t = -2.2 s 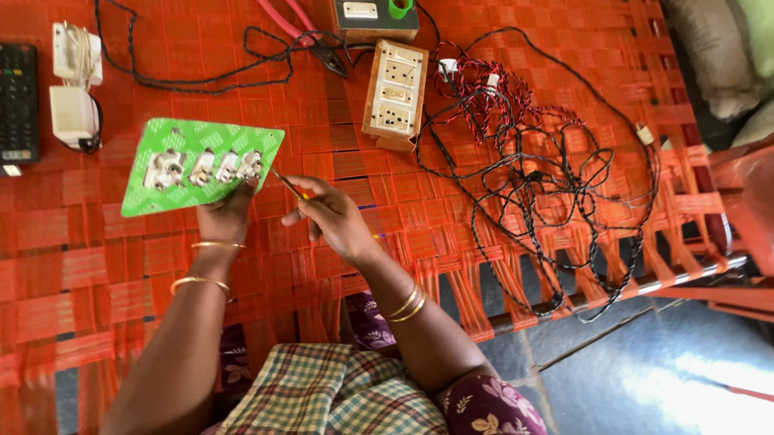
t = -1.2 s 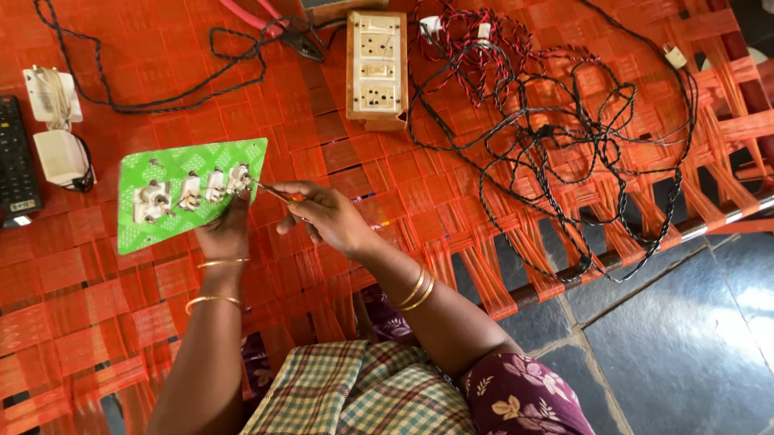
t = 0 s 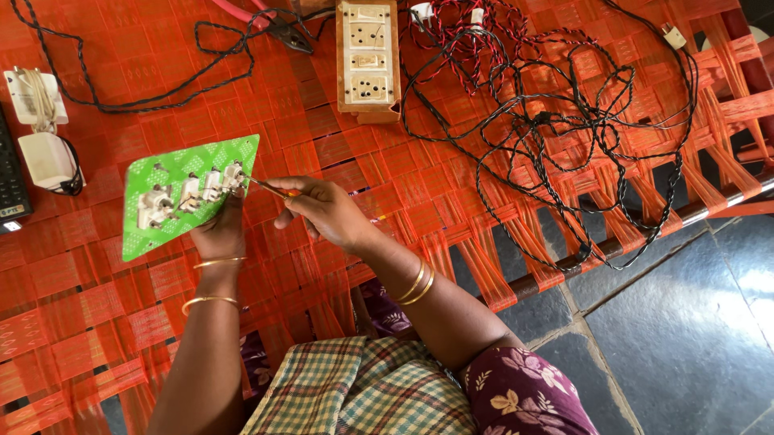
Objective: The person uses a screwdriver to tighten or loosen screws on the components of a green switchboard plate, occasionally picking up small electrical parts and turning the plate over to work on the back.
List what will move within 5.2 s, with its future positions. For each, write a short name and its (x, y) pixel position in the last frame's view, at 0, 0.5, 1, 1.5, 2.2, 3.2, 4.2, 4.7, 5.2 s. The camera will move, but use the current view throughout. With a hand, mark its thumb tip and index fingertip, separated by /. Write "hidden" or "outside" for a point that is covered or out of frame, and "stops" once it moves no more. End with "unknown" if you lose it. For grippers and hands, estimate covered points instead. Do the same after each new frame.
green switchboard plate: (191, 195) (218, 196) (179, 180) (175, 187) (177, 198) (189, 193) (191, 187) (191, 177) (191, 175)

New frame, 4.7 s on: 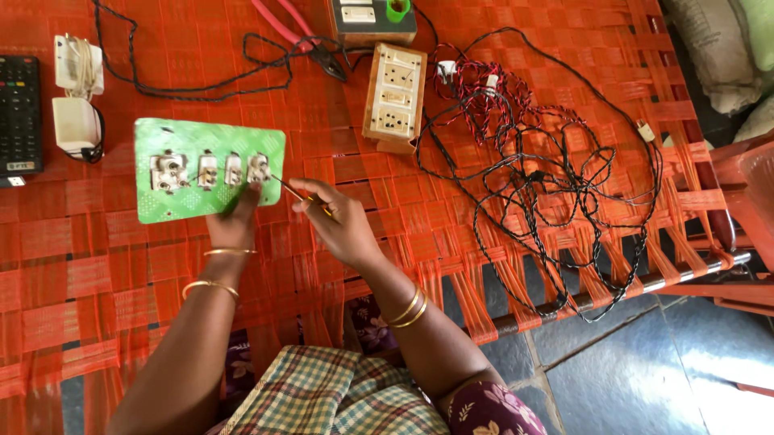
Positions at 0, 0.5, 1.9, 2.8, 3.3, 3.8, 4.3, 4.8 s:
green switchboard plate: (209, 170) (209, 168) (227, 175) (229, 174) (224, 174) (228, 175) stops
right hand: (304, 203)/(294, 178) (302, 206)/(299, 188) (298, 204)/(300, 185) (304, 206)/(296, 190) (301, 201)/(299, 186) (303, 198)/(299, 188) (306, 195)/(301, 193) (296, 201)/(295, 187)

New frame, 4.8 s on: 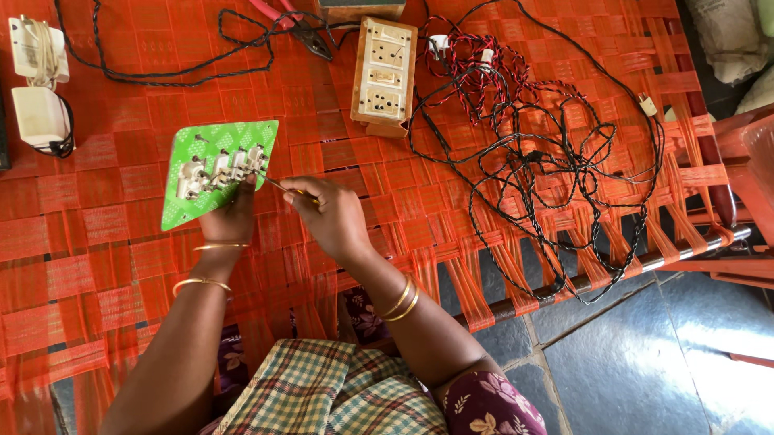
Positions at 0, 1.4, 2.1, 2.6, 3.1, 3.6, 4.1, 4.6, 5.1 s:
green switchboard plate: (220, 170) (220, 168) (215, 159) (272, 227) (295, 231) (292, 245) (273, 223) (275, 212) (278, 210)
yellow-handled screwdriver: (293, 191) (298, 188) (307, 198) (316, 240) (317, 254) (344, 241) (298, 212) (306, 206) (300, 213)
left hand: (252, 179)/(244, 167) (252, 176)/(243, 163) (262, 184)/(247, 165) (290, 239)/(279, 220) (282, 258)/(264, 250) (292, 277)/(297, 257) (292, 245)/(288, 239) (295, 252)/(284, 221) (292, 246)/(287, 219)
right hand: (287, 195)/(285, 180) (301, 197)/(290, 178) (301, 200)/(311, 196) (312, 241)/(314, 238) (317, 258)/(320, 239) (350, 237)/(351, 222) (295, 210)/(296, 190) (303, 198)/(301, 178) (298, 207)/(294, 187)

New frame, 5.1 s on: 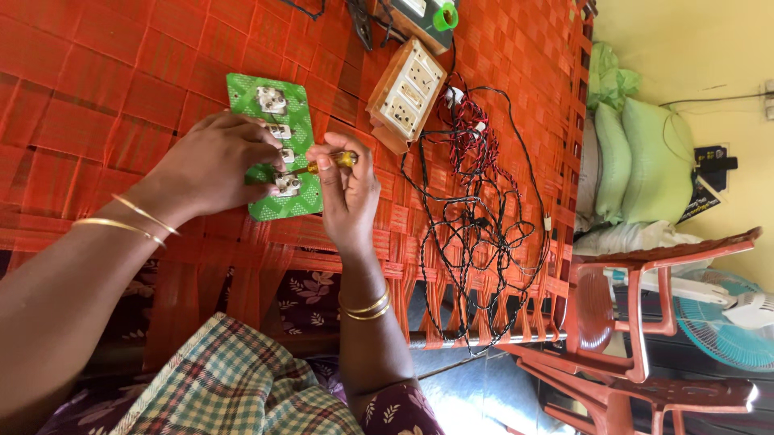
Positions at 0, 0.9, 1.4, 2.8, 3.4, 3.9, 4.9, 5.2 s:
left hand: (269, 189)/(277, 159) (276, 175)/(288, 156) (287, 176)/(292, 164) (283, 179)/(285, 166) (285, 179)/(290, 168) (284, 175)/(284, 167) (283, 176)/(284, 166) (283, 182)/(284, 169)
right hand: (326, 157)/(331, 137) (318, 153)/(341, 125) (317, 155)/(338, 122) (315, 159)/(320, 141) (328, 159)/(335, 137) (322, 161)/(325, 139) (316, 157)/(324, 146) (314, 160)/(330, 136)

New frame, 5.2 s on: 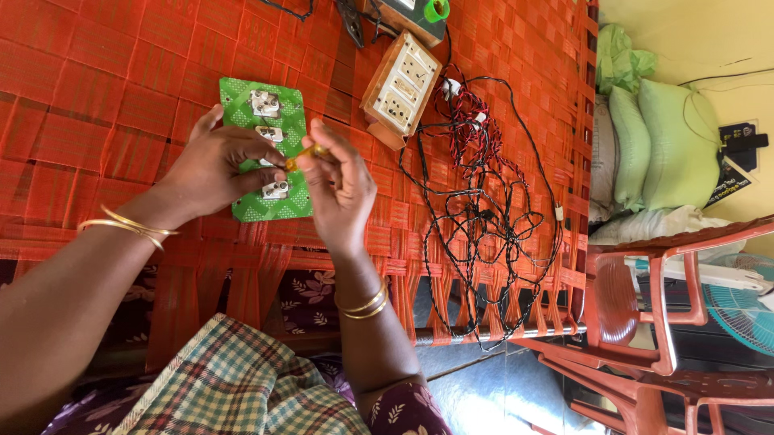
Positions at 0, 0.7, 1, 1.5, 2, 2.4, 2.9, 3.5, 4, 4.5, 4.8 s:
yellow-handled screwdriver: (299, 158) (302, 156) (299, 161) (299, 161) (338, 158) (344, 172) (346, 173) (344, 173) (337, 165) (305, 182) (300, 180)
left hand: (278, 182)/(279, 169) (278, 172)/(279, 164) (276, 173)/(285, 160) (276, 184)/(276, 170) (266, 177)/(289, 163) (266, 198)/(282, 186) (266, 200)/(281, 182) (282, 191)/(279, 182) (244, 141)/(257, 147) (265, 161)/(257, 163) (268, 167)/(257, 160)
right hand: (303, 157)/(317, 132) (315, 156)/(326, 127) (302, 158)/(311, 134) (308, 162)/(319, 133) (357, 150)/(373, 125) (360, 150)/(369, 126) (355, 149)/(359, 126) (352, 148)/(356, 126) (322, 161)/(321, 145) (285, 181)/(296, 176) (288, 178)/(297, 178)

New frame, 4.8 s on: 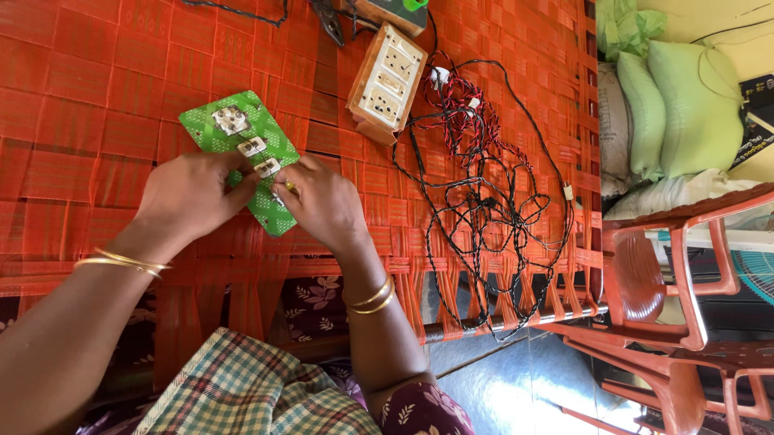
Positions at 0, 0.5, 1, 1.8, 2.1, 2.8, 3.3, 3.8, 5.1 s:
green switchboard plate: (252, 160) (247, 159) (243, 154) (249, 165) (253, 185) (271, 171) (269, 172) (269, 175) (252, 191)
yellow-handled screwdriver: (288, 188) (288, 186) (322, 181) hidden hidden (379, 188) (373, 192) (351, 155) (356, 159)
left hand: (255, 180)/(244, 174) (257, 192)/(245, 183) (258, 190)/(253, 182) (247, 178)/(243, 172) (211, 146)/(198, 127) (216, 158)/(172, 172) (230, 164)/(202, 143) (233, 169)/(212, 154) (254, 188)/(262, 182)
right hand: (276, 187)/(285, 186) (276, 188)/(280, 182) (303, 183)/(301, 178) (293, 198)/(301, 194) (304, 206)/(303, 203) (371, 195)/(376, 176) (360, 194)/(367, 178) (341, 165)/(343, 139) (333, 159)/(336, 138)

